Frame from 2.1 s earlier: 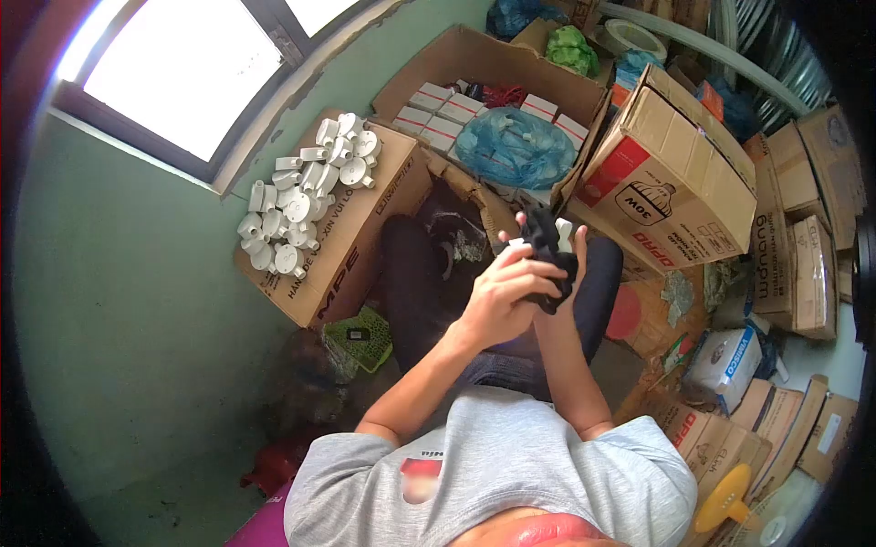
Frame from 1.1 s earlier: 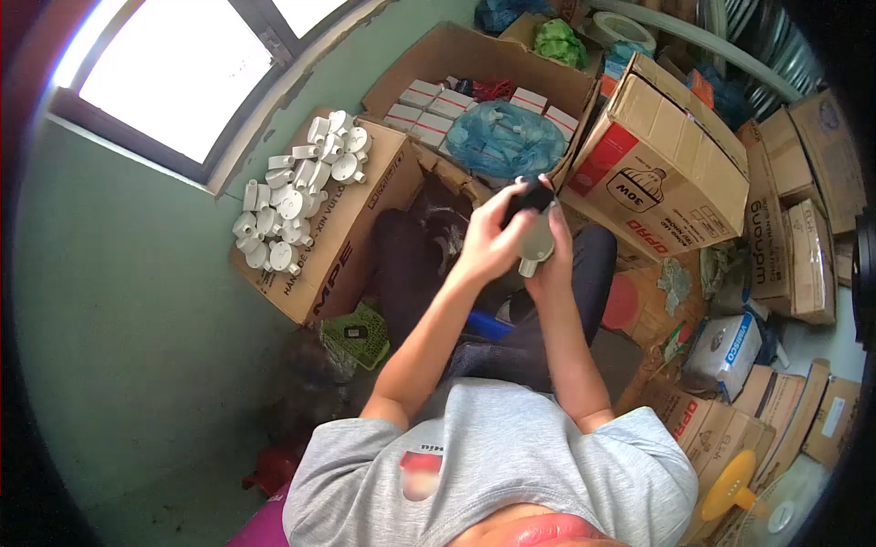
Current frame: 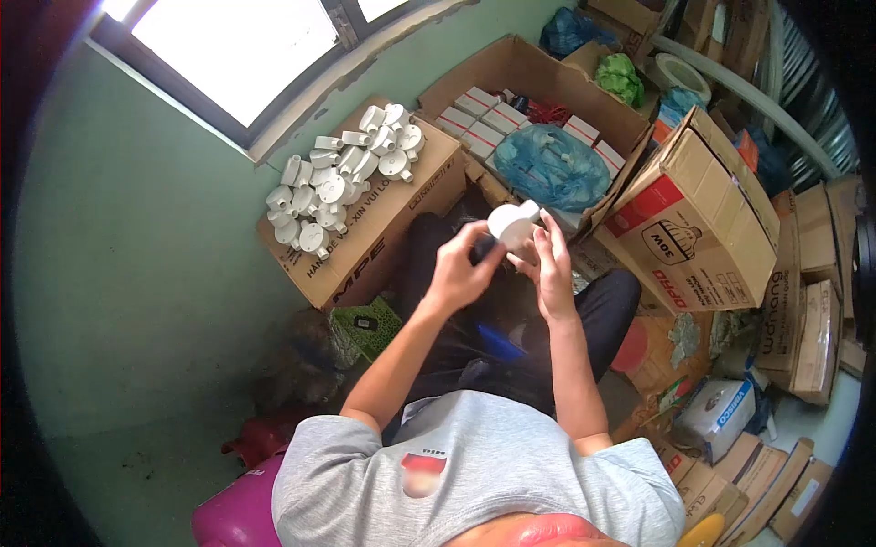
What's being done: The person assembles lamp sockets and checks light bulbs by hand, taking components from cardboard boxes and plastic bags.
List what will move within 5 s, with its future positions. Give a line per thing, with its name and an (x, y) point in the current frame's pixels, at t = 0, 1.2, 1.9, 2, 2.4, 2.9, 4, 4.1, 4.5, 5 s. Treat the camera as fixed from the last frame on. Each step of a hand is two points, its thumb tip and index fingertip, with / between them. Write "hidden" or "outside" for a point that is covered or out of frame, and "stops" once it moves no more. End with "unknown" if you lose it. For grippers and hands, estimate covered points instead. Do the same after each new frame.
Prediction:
black cloth: (483, 249) (504, 241) (496, 227) (499, 227) (499, 224) (477, 198) (337, 135) (334, 126) (474, 180) (554, 250)
round white plastic socket box: (512, 224) (372, 99) (372, 99) (372, 99) (372, 99) (372, 99) (348, 112) (349, 112) (357, 117) (357, 117)
round white plastic socket box: hidden hidden hidden hidden hidden (568, 216) (587, 263) (580, 264) (555, 263) (567, 279)
left hand: (503, 249)/(494, 228) (515, 238)/(511, 227) (506, 223)/(508, 224) (510, 224)/(511, 225) (509, 217)/(508, 215) (491, 200)/(489, 190) (351, 117)/(339, 105) (352, 100)/(339, 92) (495, 171)/(501, 162) (568, 244)/(571, 242)
right hand: (542, 228)/(542, 214) (514, 243)/(513, 236) (547, 161)/(546, 156) (546, 156)/(546, 152) (546, 159)/(552, 155) (571, 220)/(575, 232) (596, 271)/(591, 281) (590, 273)/(583, 282) (582, 249)/(553, 240) (602, 265)/(553, 248)

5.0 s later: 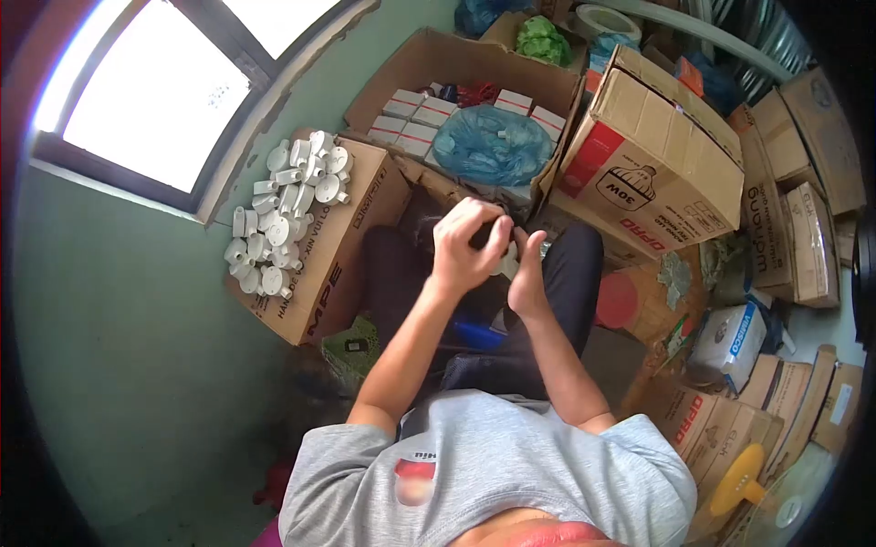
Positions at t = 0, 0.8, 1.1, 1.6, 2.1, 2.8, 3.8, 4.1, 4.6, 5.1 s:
black cloth: (487, 232) (491, 213) (474, 250) (474, 261) (437, 243) (505, 239) (497, 239) (456, 248) (493, 231) (446, 250)
round white plastic socket box: (512, 257) (520, 227) (535, 223) (514, 217) (515, 227) hidden (528, 226) (505, 230) (482, 221) (463, 214)
left hand: (500, 223)/(502, 220) (495, 215)/(502, 186) (484, 233)/(487, 212) (493, 257)/(482, 224) (453, 234)/(448, 208) (523, 232)/(530, 206) (508, 237)/(516, 212) (473, 228)/(483, 213) (524, 246)/(524, 237) (481, 267)/(480, 262)
right hand: (542, 234)/(492, 230) (513, 229)/(516, 197) (539, 223)/(542, 196) (535, 232)/(527, 204) (531, 216)/(525, 196) (543, 209)/(516, 194) (562, 207)/(528, 173) (563, 219)/(507, 180) (560, 209)/(497, 197) (477, 214)/(464, 228)

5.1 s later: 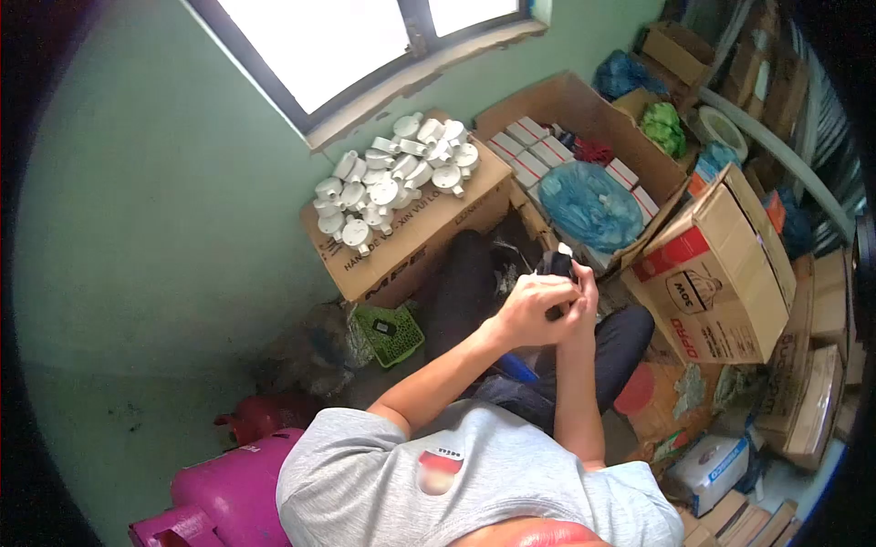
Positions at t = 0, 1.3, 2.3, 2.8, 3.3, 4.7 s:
black cloth: (554, 280) (378, 161) (561, 210) (541, 215) hidden (540, 204)
round white plastic socket box: (565, 256) (402, 121) stops
left hand: (577, 307)/(578, 302) (392, 126)/(385, 116) (566, 212)/(569, 204) (555, 197)/(558, 186) (557, 188)/(555, 173) (561, 184)/(540, 175)
right hand: (581, 262)/(564, 268) (784, 499)/(771, 507) (818, 329)/(811, 364) (810, 316)/(798, 336) (701, 296)/(681, 303) (657, 266)/(645, 283)

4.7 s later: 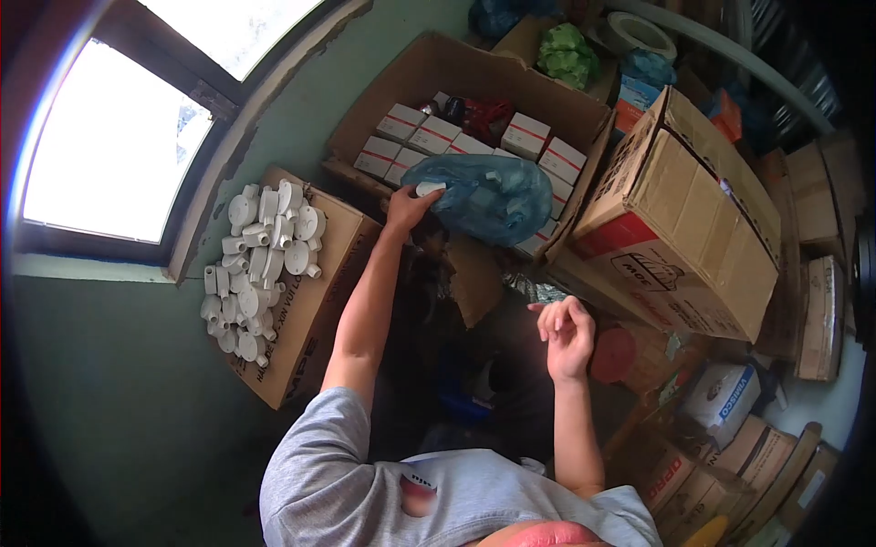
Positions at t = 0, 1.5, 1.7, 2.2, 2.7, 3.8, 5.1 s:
black cloth: (426, 223) (452, 383) (498, 393) (450, 451) (481, 439) (447, 422) (443, 415)
round white plastic socket box: (430, 189) (483, 373) (508, 342) (471, 386) (530, 392) (517, 358) hidden
blue plastic bag of parts: (485, 196) (477, 217) stops
left hand: (440, 192)/(417, 184) (453, 385)/(453, 348) (513, 434)/(529, 416) (484, 464)/(487, 463) (500, 453)/(518, 444) (458, 431)/(472, 425) (460, 409)/(456, 397)
right hand: (577, 301)/(563, 329) (521, 346)/(466, 320) (572, 349)/(503, 315) (561, 376)/(483, 380) (567, 371)/(492, 347) (567, 348)/(514, 299) (515, 361)/(456, 334)

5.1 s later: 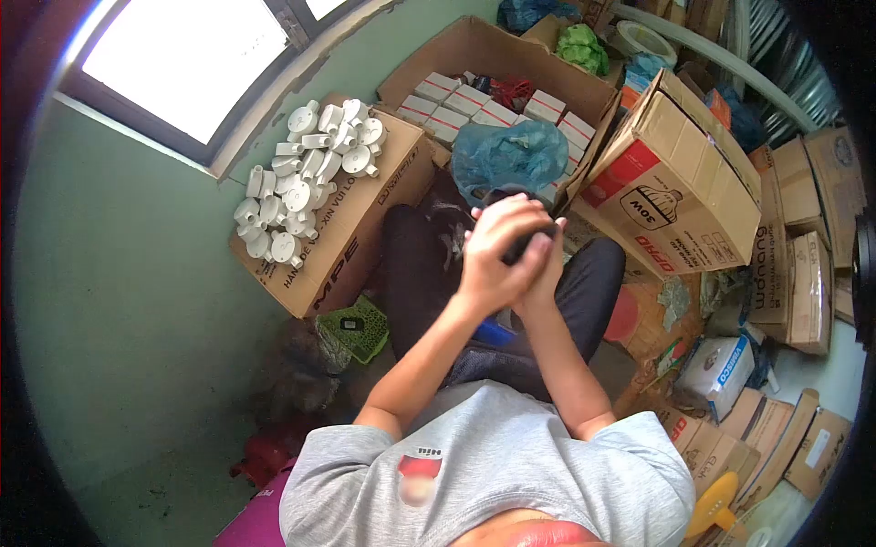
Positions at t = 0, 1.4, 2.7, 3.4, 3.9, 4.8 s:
black cloth: (523, 238) (553, 266) (467, 276) (291, 216) (474, 239) (468, 206)
round white plastic socket box: hidden (573, 244) (503, 238) (283, 177) (279, 185) (279, 185)
left hand: (537, 233)/(538, 212) (547, 271)/(571, 248) (476, 278)/(470, 240) (287, 205)/(266, 197) (481, 234)/(484, 213) (473, 207)/(476, 194)
right hand: (566, 224)/(516, 202) (589, 232)/(568, 211) (513, 222)/(503, 200) (497, 259)/(487, 233) (480, 244)/(478, 226) (537, 143)/(538, 137)

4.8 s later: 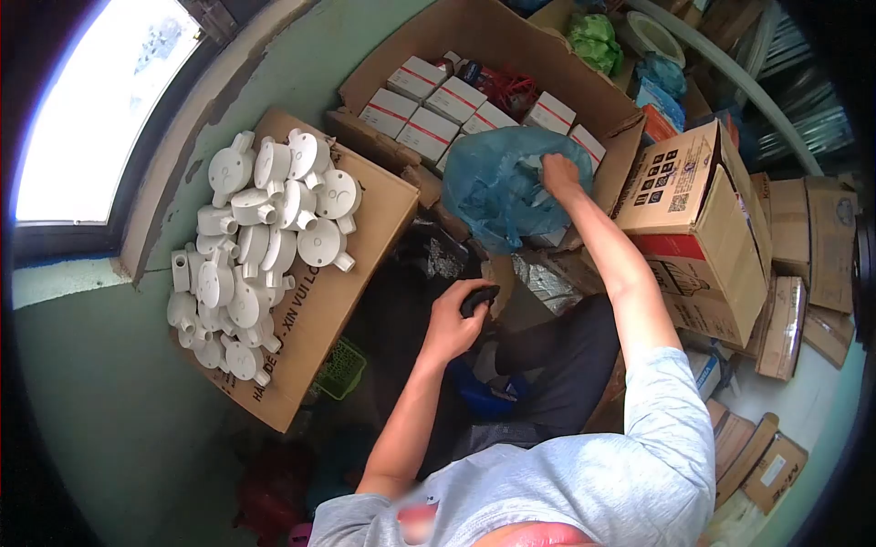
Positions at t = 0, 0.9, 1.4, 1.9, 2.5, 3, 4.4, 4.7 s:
black cloth: (478, 299) (523, 351) (608, 435) (571, 451) (587, 428) (611, 433) (621, 423) (589, 429)
round white plastic socket box: hidden (555, 380) (593, 377) (625, 388) (612, 365) hidden hidden (600, 373)
blue plastic bag of parts: (515, 182) (553, 224) stops
left hand: (485, 302)/(489, 282) (557, 356)/(554, 319) (615, 431)/(646, 398) (573, 429)/(599, 413) (583, 433)/(605, 423) (609, 439)/(631, 429) (605, 432)/(641, 422) (560, 447)/(601, 441)
right hand: (545, 171)/(547, 163) (551, 406)/(587, 357) (613, 376)/(589, 339) (659, 379)/(637, 347) (646, 354)/(619, 335) (650, 378)/(607, 380) (666, 364)/(617, 388) (642, 355)/(603, 352)

